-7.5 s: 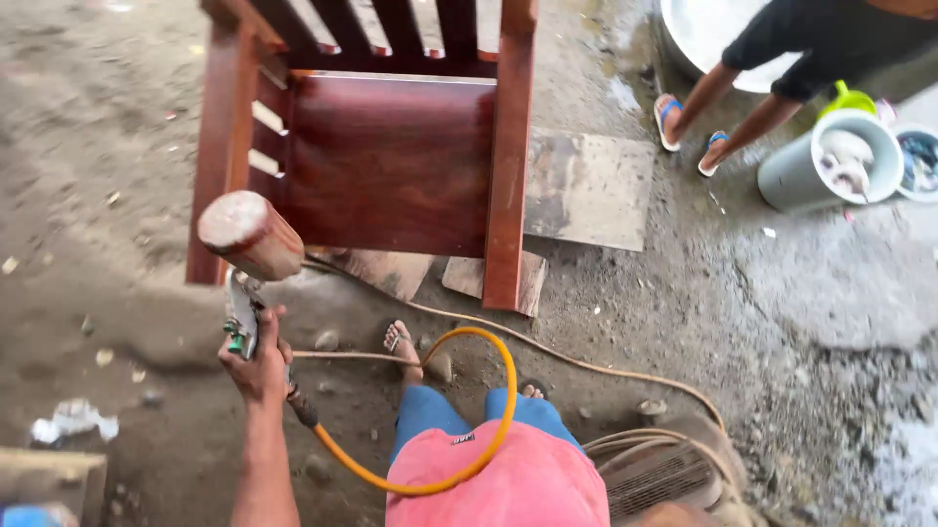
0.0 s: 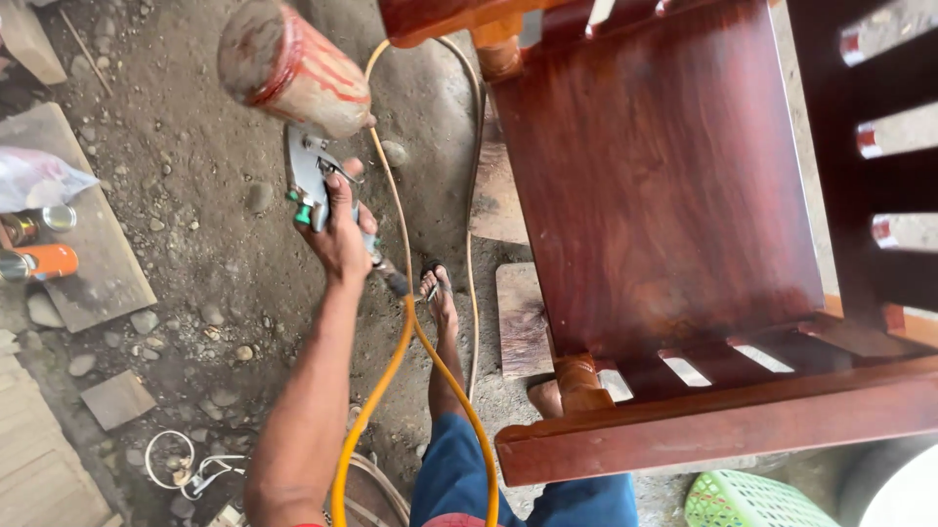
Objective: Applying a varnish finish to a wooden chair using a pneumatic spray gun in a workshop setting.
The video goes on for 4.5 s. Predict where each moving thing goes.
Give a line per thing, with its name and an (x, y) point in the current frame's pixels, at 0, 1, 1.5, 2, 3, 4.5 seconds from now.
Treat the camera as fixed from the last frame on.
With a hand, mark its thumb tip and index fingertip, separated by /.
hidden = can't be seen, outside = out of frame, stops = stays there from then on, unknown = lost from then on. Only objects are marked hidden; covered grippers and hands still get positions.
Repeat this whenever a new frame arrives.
spray gun with paint cup: (308, 124) (356, 138) (251, 17) (63, 90) outside outside
orange air hose: (406, 325) (277, 241) (243, 189) (385, 339) outside outside
left hand: (332, 167)/(356, 170) (321, 160)/(360, 132) (241, 43)/(264, 60) (79, 133)/(94, 127) outside/(41, 184) outside

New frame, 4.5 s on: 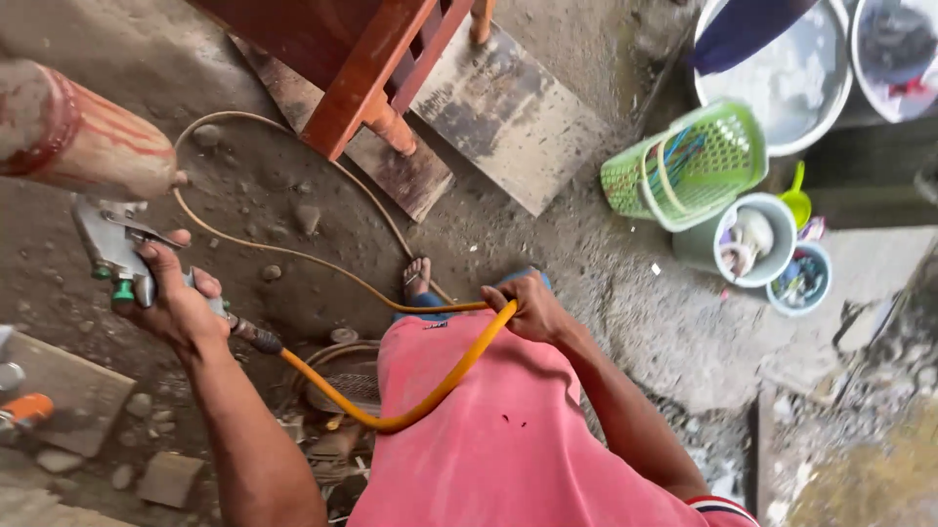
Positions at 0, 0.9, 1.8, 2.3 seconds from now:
spray gun with paint cup: (103, 198) (438, 194) outside (533, 33)
orange air hose: (447, 384) (674, 284) (614, 138) (598, 130)
left hand: (148, 241)/(164, 247) (466, 207)/(476, 201) (555, 25)/(540, 17) (527, 62)/(519, 58)
right hand: (483, 290)/(519, 314) (675, 204)/(705, 218) (656, 192)/(668, 176) (649, 178)/(658, 163)

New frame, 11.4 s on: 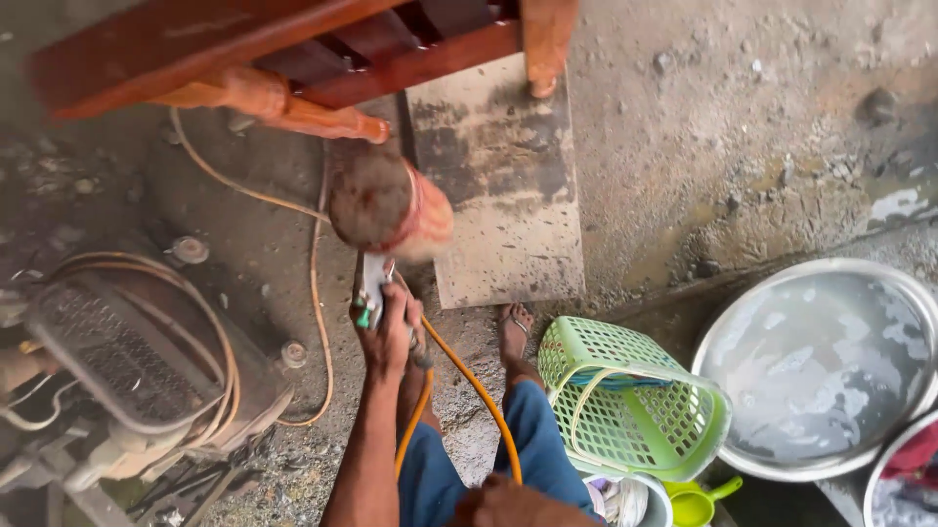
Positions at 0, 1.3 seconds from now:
spray gun with paint cup: (381, 246) outside
orange air hose: (476, 384) (245, 460)
left hand: (394, 278)/(411, 275) outside
right hand: (455, 508)/(448, 512) (271, 468)/(276, 466)

